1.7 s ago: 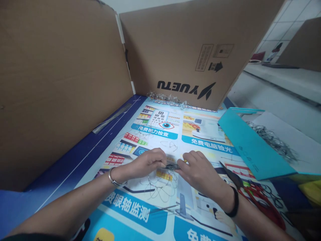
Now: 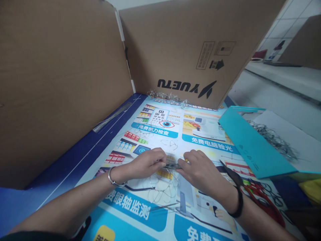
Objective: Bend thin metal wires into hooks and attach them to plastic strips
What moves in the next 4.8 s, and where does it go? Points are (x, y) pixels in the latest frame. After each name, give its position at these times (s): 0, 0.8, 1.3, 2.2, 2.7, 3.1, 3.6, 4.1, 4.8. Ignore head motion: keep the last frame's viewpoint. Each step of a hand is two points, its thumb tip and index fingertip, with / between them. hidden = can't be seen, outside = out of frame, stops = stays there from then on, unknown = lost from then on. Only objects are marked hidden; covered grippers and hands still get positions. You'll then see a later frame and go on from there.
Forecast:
yellow-handled pliers: (178, 166) (178, 165) (179, 165) (180, 167) (181, 169) (182, 169) (182, 168) (183, 165) (207, 150)
right hand: (178, 169)/(182, 167) (178, 169)/(182, 167) (178, 168)/(183, 167) (184, 169)/(186, 168) (187, 172)/(184, 166) (189, 172)/(186, 168) (189, 171)/(187, 169) (186, 168)/(189, 165) (205, 152)/(205, 148)

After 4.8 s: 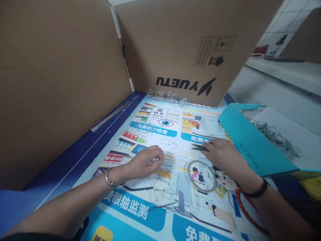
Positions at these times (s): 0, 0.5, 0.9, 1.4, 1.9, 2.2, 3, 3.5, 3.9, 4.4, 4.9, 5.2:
left hand: (161, 161)/(162, 164) (159, 157)/(161, 160) (157, 157)/(158, 160) (157, 161)/(159, 164) (161, 162)/(162, 162) (161, 165)/(163, 165) (159, 164)/(161, 164) (156, 166)/(157, 168) (158, 163)/(159, 166) (164, 167)/(166, 169) stops
right hand: (204, 151)/(204, 146) (182, 170)/(183, 171) (172, 174)/(172, 168) (174, 168)/(173, 170) (173, 166)/(173, 171) (171, 168)/(172, 173) (172, 168)/(172, 172) (171, 170)/(171, 175) (172, 169)/(171, 172) (171, 169)/(170, 173) (173, 170)/(171, 171) (175, 171)/(172, 173)

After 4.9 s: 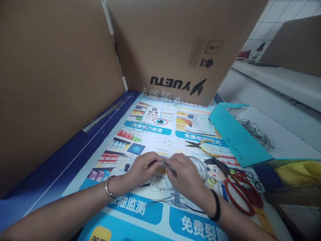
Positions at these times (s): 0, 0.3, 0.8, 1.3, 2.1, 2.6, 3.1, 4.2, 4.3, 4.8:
left hand: (161, 162)/(162, 164) (160, 163)/(162, 163) (160, 162)/(163, 162) (160, 164)/(163, 164) (160, 163)/(163, 165) (162, 164)/(159, 167) (160, 172)/(161, 177) (160, 169)/(160, 174) (159, 169)/(160, 175) (162, 166)/(160, 168)

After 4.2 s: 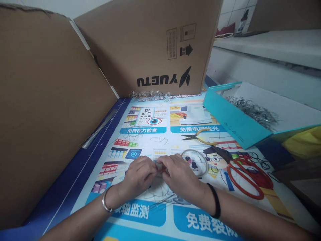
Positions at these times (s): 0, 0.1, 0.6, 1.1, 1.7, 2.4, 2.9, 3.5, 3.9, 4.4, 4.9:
yellow-handled pliers: (199, 136) (199, 136) (199, 136) (199, 136) (199, 136) (189, 142) (173, 159) stops
looped thin wire assembly: (158, 180) (158, 180) (156, 178) (155, 177) (150, 174) (148, 171) (152, 177) (152, 177) (153, 178) (152, 178) (152, 175)
left hand: (156, 170)/(156, 175) (155, 171)/(156, 176) (157, 167)/(154, 169) (155, 165)/(152, 167) (149, 158)/(149, 159) (149, 158)/(148, 161) (150, 160)/(150, 163) (149, 159)/(151, 162) (150, 162)/(151, 164) (150, 162)/(150, 163) (148, 162)/(149, 162)
right hand: (167, 169)/(159, 167) (167, 169)/(160, 168) (165, 169)/(160, 169) (164, 165)/(163, 166) (205, 142)/(198, 132) (187, 147)/(186, 141) (172, 164)/(172, 157) (171, 163)/(172, 160) (171, 165)/(174, 164) (172, 166)/(175, 162) (173, 165)/(174, 161)

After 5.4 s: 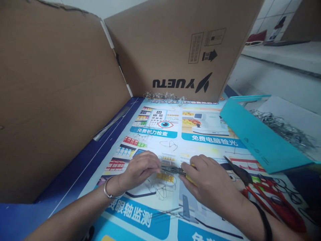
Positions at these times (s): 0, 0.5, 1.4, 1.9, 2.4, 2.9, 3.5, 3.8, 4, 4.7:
yellow-handled pliers: (183, 171) (183, 172) (183, 169) (210, 147) (211, 147) hidden hidden hidden hidden (214, 147)
looped thin wire assembly: (161, 181) (161, 182) (161, 184) (160, 180) (160, 180) (158, 173) (159, 175) (158, 176) (158, 175) (155, 173)
small bent wire piece: (165, 144) (165, 144) (165, 144) (165, 144) (165, 144) (165, 144) (163, 142) (161, 142) (161, 141) (158, 151)
left hand: (160, 171)/(161, 172) (160, 171)/(161, 174) (161, 167)/(161, 168) (158, 162)/(158, 166) (156, 164)/(157, 168) (154, 159)/(155, 162) (154, 160)/(156, 163) (154, 160)/(155, 164) stops
right hand: (183, 174)/(186, 173) (182, 175)/(186, 174) (183, 172)/(187, 171) (207, 150)/(210, 146) (206, 151)/(205, 143) (180, 150)/(183, 154) (166, 140)/(167, 144) (167, 141)/(164, 143) (168, 142)/(164, 144) (163, 154)/(156, 149)

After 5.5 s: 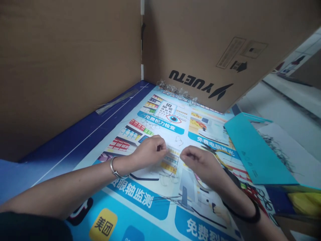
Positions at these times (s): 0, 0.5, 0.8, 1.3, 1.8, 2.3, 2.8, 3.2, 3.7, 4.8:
looped thin wire assembly: (166, 164) (168, 165) (170, 166) (170, 169) stops
left hand: (166, 150)/(163, 153) (169, 152)/(164, 155) (173, 155)/(168, 158) (174, 159)/(172, 160) (174, 157)/(173, 158) (172, 157)/(172, 159) (170, 158)/(169, 163) (172, 158)/(172, 162) (173, 159)/(174, 164) (172, 157)/(173, 161)
right hand: (183, 155)/(183, 159) (178, 163)/(177, 167) (177, 163)/(176, 167) (179, 165)/(177, 169) (177, 162)/(175, 165) (180, 158)/(178, 161) (180, 158)/(177, 158) (180, 158)/(177, 158) (179, 158)/(176, 160) (181, 158)/(179, 159)

